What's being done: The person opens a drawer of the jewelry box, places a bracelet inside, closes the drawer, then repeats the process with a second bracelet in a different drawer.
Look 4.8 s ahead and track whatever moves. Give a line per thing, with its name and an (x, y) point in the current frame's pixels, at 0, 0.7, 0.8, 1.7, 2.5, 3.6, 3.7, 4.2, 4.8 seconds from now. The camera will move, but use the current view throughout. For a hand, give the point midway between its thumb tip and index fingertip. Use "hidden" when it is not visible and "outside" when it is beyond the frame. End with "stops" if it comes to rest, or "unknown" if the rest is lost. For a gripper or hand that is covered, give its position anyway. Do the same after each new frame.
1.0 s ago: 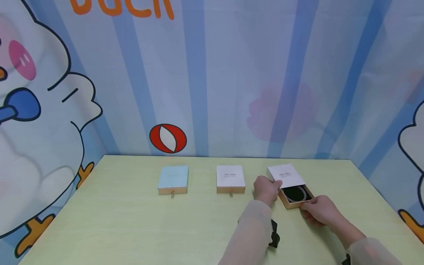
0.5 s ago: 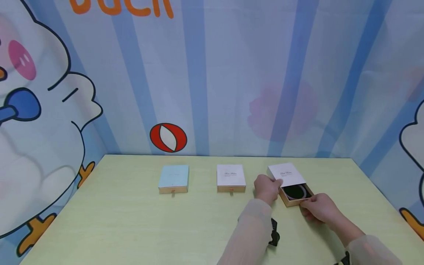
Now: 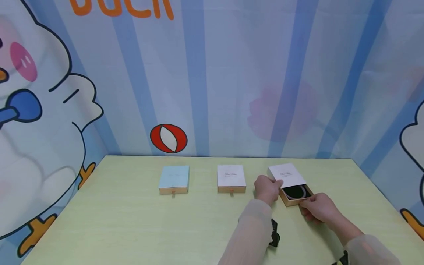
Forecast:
right hand: (294, 201) (293, 200) (292, 199) (291, 197) (290, 197) (290, 195) (290, 195) stops

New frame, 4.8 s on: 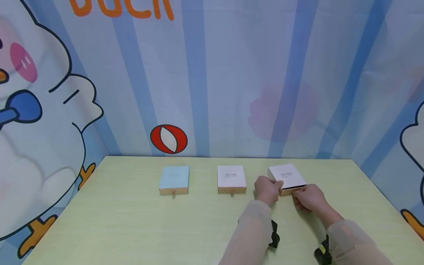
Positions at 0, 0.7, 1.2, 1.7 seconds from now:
right hand: (288, 193) (290, 191) (296, 176) (294, 182)

